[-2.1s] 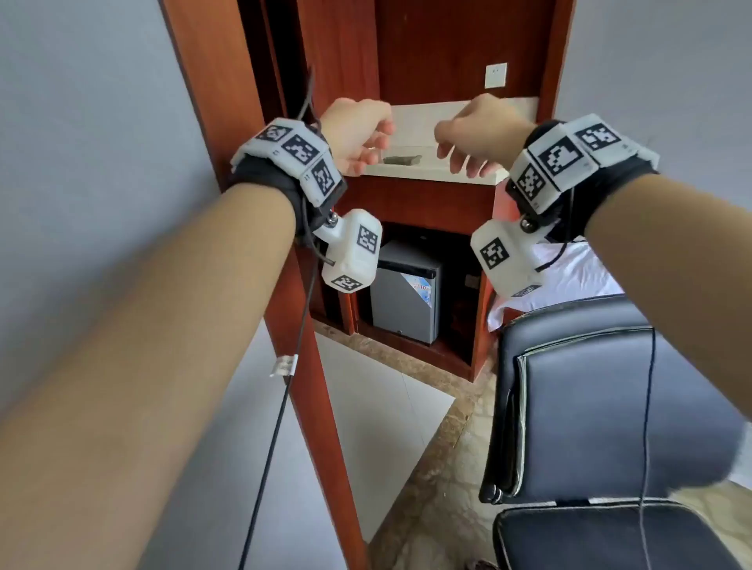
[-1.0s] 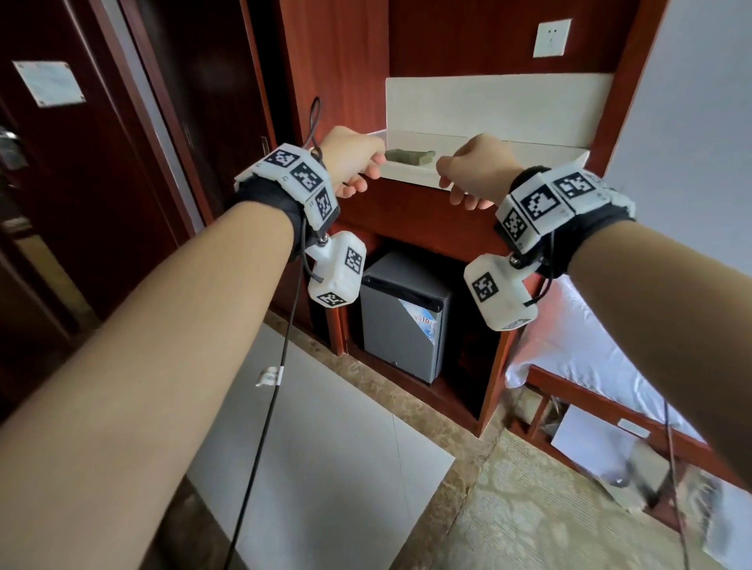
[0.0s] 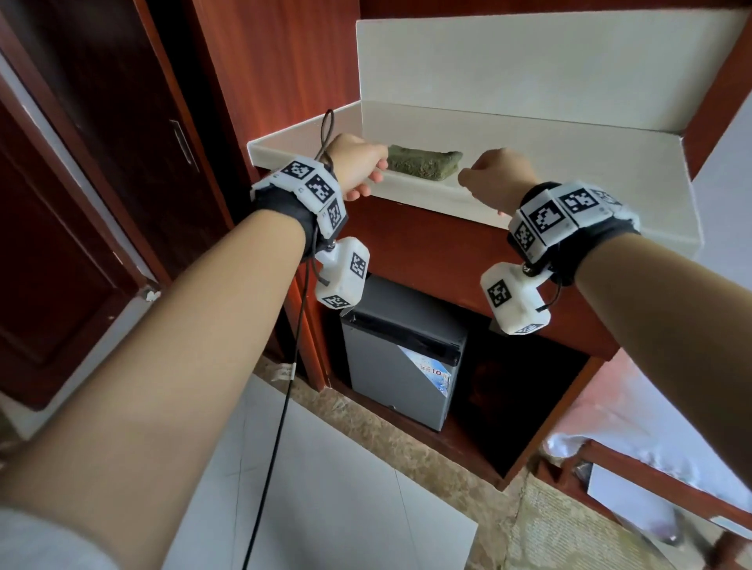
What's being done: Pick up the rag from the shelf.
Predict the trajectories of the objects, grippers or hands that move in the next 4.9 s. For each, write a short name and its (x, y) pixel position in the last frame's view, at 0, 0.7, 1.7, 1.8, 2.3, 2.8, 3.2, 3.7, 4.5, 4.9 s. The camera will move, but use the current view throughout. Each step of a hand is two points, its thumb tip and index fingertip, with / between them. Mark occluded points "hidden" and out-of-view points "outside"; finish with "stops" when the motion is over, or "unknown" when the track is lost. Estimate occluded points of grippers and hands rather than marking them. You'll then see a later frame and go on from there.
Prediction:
folded green rag: (423, 162) (416, 164) (401, 157) (395, 169) (416, 205) (405, 397) outside hidden hidden hidden
left hand: (382, 157)/(386, 166) (409, 145)/(380, 151) (379, 147)/(364, 148) (368, 155)/(357, 158) (373, 187)/(347, 187) (334, 422)/(314, 451) unknown
right hand: (463, 174)/(471, 186) (430, 160)/(448, 169) (427, 163)/(445, 137) (423, 173)/(441, 144) (463, 202)/(478, 176) (485, 383)/(487, 310) outside unknown

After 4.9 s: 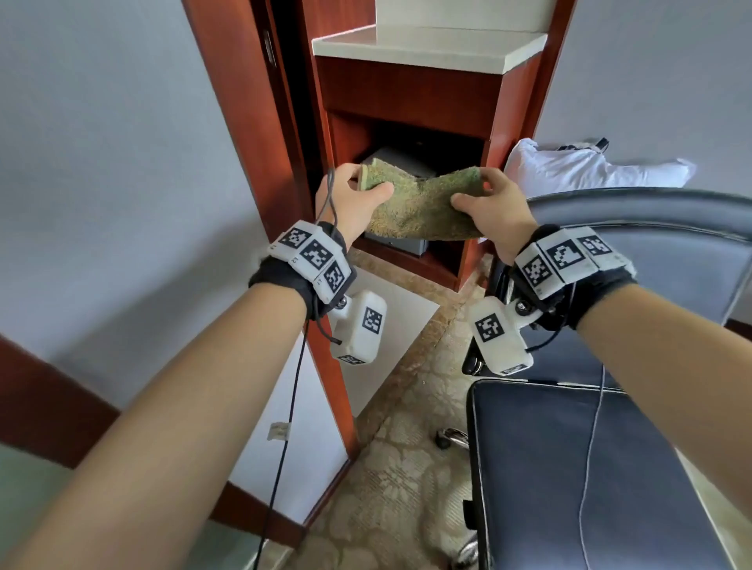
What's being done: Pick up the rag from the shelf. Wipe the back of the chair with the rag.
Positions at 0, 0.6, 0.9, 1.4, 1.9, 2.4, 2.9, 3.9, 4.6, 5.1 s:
folded green rag: (421, 205) (461, 219) (523, 196) (541, 182) (514, 198) (521, 200) (534, 197) (531, 199) (540, 196) (528, 197)
left hand: (395, 177)/(376, 175) (441, 201)/(417, 194) (508, 183)/(474, 174) (520, 177)/(498, 169) (493, 200)/(474, 190) (512, 201)/(510, 188) (535, 208)/(535, 185) (540, 209)/(547, 186) (549, 208)/(559, 185) (538, 203)/(540, 182)
right hand: (453, 190)/(463, 169) (494, 203)/(507, 181) (554, 180)/(568, 157) (565, 170)/(584, 154) (536, 184)/(545, 167) (538, 194)/(528, 192) (596, 191)/(587, 180) (589, 233)/(580, 210) (586, 235)/(580, 210) (583, 237)/(578, 208)

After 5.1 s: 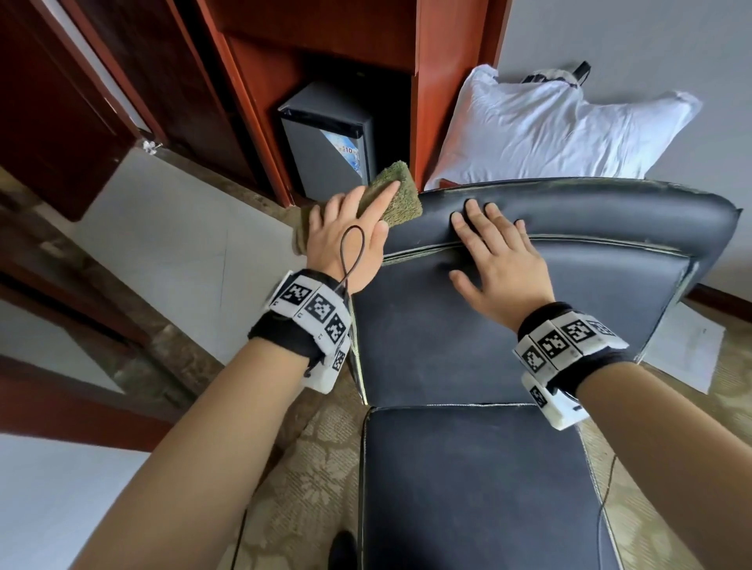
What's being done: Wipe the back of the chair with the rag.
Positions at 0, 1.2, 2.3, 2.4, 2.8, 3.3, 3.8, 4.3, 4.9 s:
folded green rag: (365, 207) (447, 187) (403, 194) (433, 189) (483, 183) (516, 181) (504, 181) (592, 176) (587, 177)
left hand: (377, 220)/(389, 179) (462, 209)/(479, 169) (430, 206)/(441, 165) (458, 203)/(475, 158) (506, 201)/(529, 155) (534, 193)/(561, 151) (523, 201)/(551, 155) (621, 191)/(649, 151) (575, 164)/(580, 107)
right hand: (453, 271)/(455, 219) (516, 272)/(514, 223) (506, 277)/(507, 222) (509, 277)/(508, 223) (567, 258)/(564, 211) (564, 263)/(560, 212) (615, 262)/(618, 215) (597, 269)/(613, 216) (634, 156)/(622, 123)

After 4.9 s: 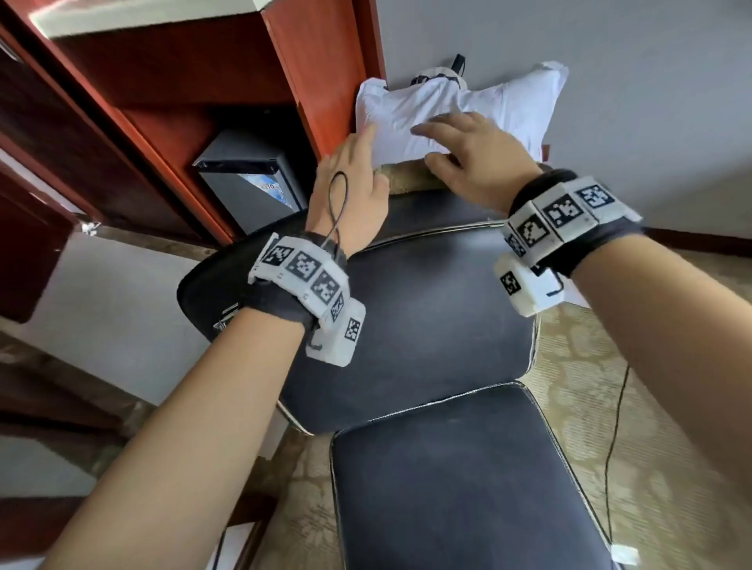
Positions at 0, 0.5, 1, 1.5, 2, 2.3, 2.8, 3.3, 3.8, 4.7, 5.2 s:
folded green rag: (399, 176) (464, 169) (446, 175) (445, 175) (460, 173) (466, 166) (532, 169) (592, 171) (581, 172) (551, 173) (556, 166)
black leather swivel chair: (417, 376) (417, 376) (417, 376) (417, 376) (417, 376) (425, 378) (448, 375) (449, 376) (457, 376) (461, 377) (466, 376)
left hand: (377, 169)/(367, 117) (369, 239)/(334, 184) (364, 247)/(325, 187) (378, 253)/(332, 184) (386, 236)/(345, 180) (394, 216)/(353, 181) (435, 212)/(403, 164) (424, 219)/(393, 168) (480, 216)/(464, 159) (471, 221)/(445, 163) (473, 218)/(444, 162)
right hand: (429, 149)/(416, 121) (445, 192)/(426, 164) (406, 195)/(395, 159) (397, 191)/(390, 160) (416, 191)/(408, 156) (423, 186)/(408, 152) (492, 174)/(473, 144) (557, 180)/(539, 138) (550, 176)/(531, 136) (565, 178)/(544, 143) (559, 175)/(538, 144)

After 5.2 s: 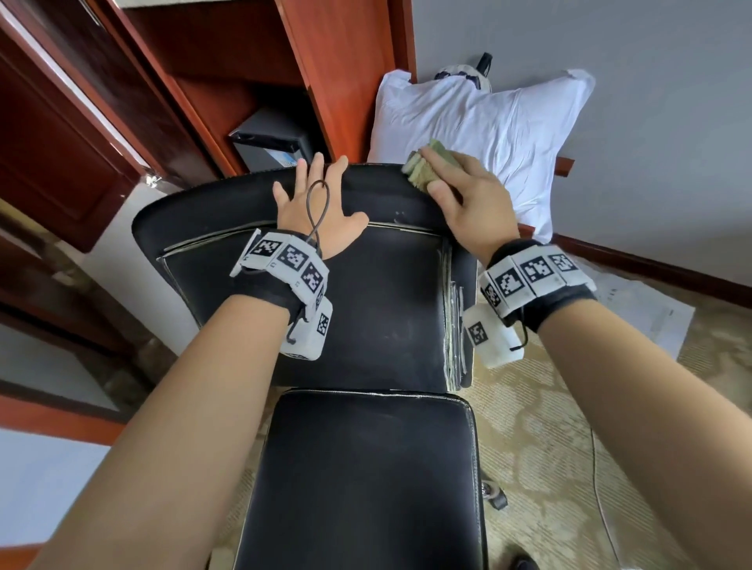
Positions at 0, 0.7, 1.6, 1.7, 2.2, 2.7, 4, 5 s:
folded green rag: (436, 173) (430, 169) (473, 214) (479, 256) (469, 210) (484, 276) (485, 250) (553, 289)
left hand: (356, 212)/(338, 155) (356, 214)/(339, 153) (406, 221)/(409, 157) (405, 220)/(409, 155) (406, 222)/(409, 157) (409, 223)/(409, 155) (423, 223)/(418, 158) (502, 236)/(496, 180)
right hand: (431, 181)/(425, 149) (393, 160)/(383, 137) (473, 213)/(481, 182) (477, 242)/(485, 217) (465, 185)/(466, 160) (480, 245)/(482, 221) (484, 222)/(480, 201) (564, 252)/(555, 226)

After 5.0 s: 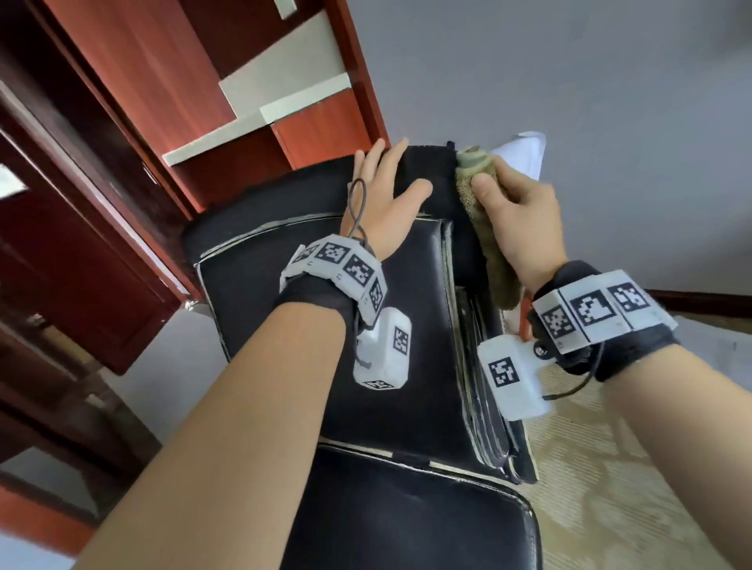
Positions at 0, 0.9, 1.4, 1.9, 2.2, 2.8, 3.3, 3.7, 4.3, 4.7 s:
folded green rag: (488, 223) (512, 232) (512, 275) (532, 230) (555, 247) (645, 272) (591, 189) (606, 364) (584, 316) (567, 302)
left hand: (419, 178)/(404, 136) (450, 186)/(425, 137) (455, 184)/(424, 137) (489, 184)/(457, 136) (512, 187)/(479, 135) (509, 217)/(534, 136) (487, 202)/(513, 132) (486, 186)/(497, 133) (453, 328)/(426, 263) (465, 337)/(434, 271)
right hand: (478, 175)/(465, 157) (499, 185)/(497, 154) (498, 235)/(500, 201) (521, 186)/(513, 163) (557, 197)/(547, 162) (638, 206)/(659, 132) (604, 164)/(587, 108) (598, 315)/(594, 262) (576, 307)/(612, 231) (583, 311)/(586, 239)

